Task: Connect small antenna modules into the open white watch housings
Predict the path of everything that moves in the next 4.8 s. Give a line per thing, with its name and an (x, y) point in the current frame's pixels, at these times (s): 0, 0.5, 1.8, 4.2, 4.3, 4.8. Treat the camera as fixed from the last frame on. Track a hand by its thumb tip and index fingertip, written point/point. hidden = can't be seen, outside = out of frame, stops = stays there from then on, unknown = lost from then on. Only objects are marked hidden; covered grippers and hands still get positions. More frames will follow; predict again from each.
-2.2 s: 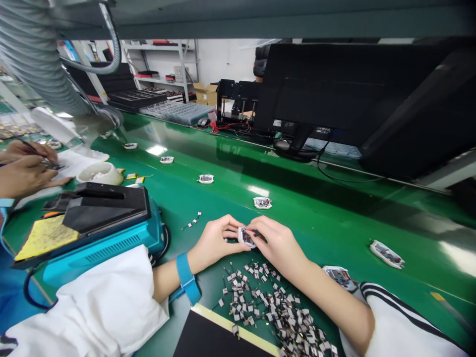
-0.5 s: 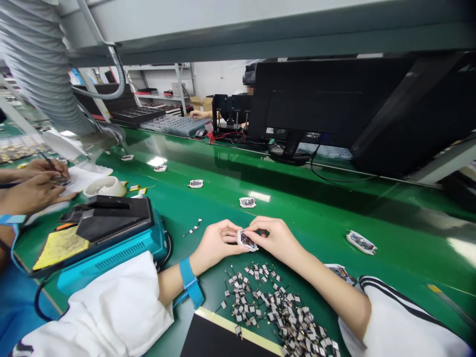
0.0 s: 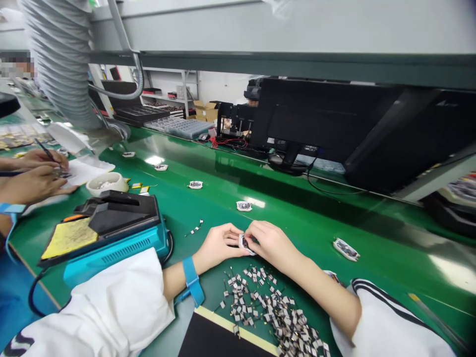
open white watch housing: (245, 243) (229, 199) (224, 184) stops
open white watch housing: (244, 206) (240, 204) (274, 242) (260, 248) (266, 242) (282, 247)
left hand: (251, 257)/(243, 238) (233, 207)/(226, 199) (266, 256)/(258, 234) (267, 257)/(255, 235) (268, 253)/(256, 232) (266, 256)/(258, 236)
right hand: (246, 238)/(248, 240) (245, 208)/(243, 198) (267, 241)/(263, 240) (269, 243)/(264, 240) (267, 240)/(262, 237) (265, 239)/(263, 239)

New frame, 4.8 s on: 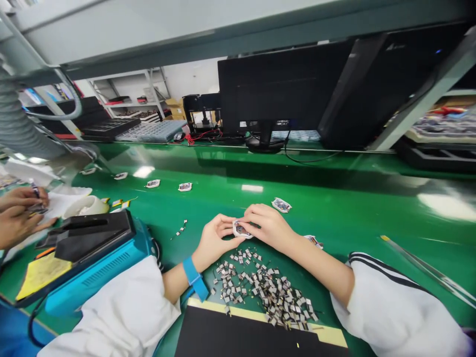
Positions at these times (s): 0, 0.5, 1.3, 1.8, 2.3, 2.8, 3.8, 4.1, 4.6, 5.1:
open white watch housing: (242, 229) (242, 230) (204, 186) stops
open white watch housing: (281, 205) (281, 205) (267, 204) (240, 221) (239, 222) (241, 226) (240, 224) (237, 222) (241, 228) (250, 224)
left hand: (244, 239)/(235, 223) (247, 241)/(238, 225) (239, 198)/(239, 194) (241, 229)/(241, 212) (248, 236)/(238, 215) (250, 241)/(243, 220) (251, 237)/(239, 220) (248, 233)/(236, 218) (253, 241)/(242, 223) (257, 233)/(248, 215)
right hand: (241, 223)/(242, 223) (241, 225)/(244, 226) (264, 211)/(262, 200) (249, 220)/(239, 209) (243, 223)/(244, 224) (243, 221)/(246, 225) (242, 219)/(244, 223) (245, 224)/(239, 219) (242, 222)/(245, 224) (268, 221)/(264, 219)

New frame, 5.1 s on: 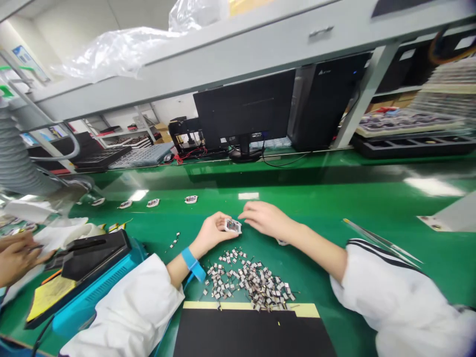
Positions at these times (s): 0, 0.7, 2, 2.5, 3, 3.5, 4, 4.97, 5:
open white watch housing: (233, 226) (183, 196) stops
open white watch housing: (283, 242) (250, 234) (237, 225) (237, 227) (239, 229) stops
left hand: (239, 232)/(231, 218) (215, 233)/(223, 229) (227, 234)/(229, 233) (236, 235)/(239, 234) stops
right hand: (247, 220)/(244, 219) (253, 237)/(248, 225) (242, 227)/(238, 222) (241, 239)/(237, 227) (241, 238)/(239, 229) stops

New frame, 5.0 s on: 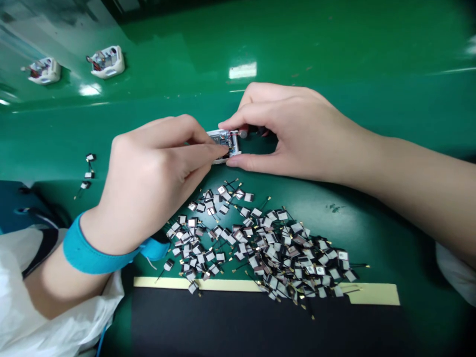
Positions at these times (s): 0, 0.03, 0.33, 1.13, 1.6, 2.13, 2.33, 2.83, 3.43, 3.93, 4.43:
open white watch housing: (224, 145) (224, 145) (225, 145) (225, 144) (223, 145) (223, 143) (222, 144) (223, 145) (212, 142) (227, 154) (206, 137)
small black stick tool: (258, 131) (258, 131) (258, 130) (259, 130) (306, 127) (235, 125) (237, 127) (227, 134) (286, 59) hidden hidden
left hand: (222, 158)/(224, 153) (222, 158)/(224, 153) (221, 159)/(224, 155) (220, 156)/(224, 154) (219, 153)/(223, 157) (218, 152)/(215, 165) (219, 151)/(214, 166) (222, 151)/(211, 159) (208, 148)/(220, 104) (229, 173)/(243, 89) (220, 158)/(199, 69)
right hand: (230, 163)/(226, 137) (230, 163)/(226, 137) (229, 162)/(227, 138) (231, 166)/(229, 136) (287, 128)/(263, 113) (223, 135)/(237, 141) (230, 134)/(248, 146) (214, 136)/(242, 145) (260, 55)/(276, 85) (236, 156)/(235, 155) (209, 124)/(217, 128)

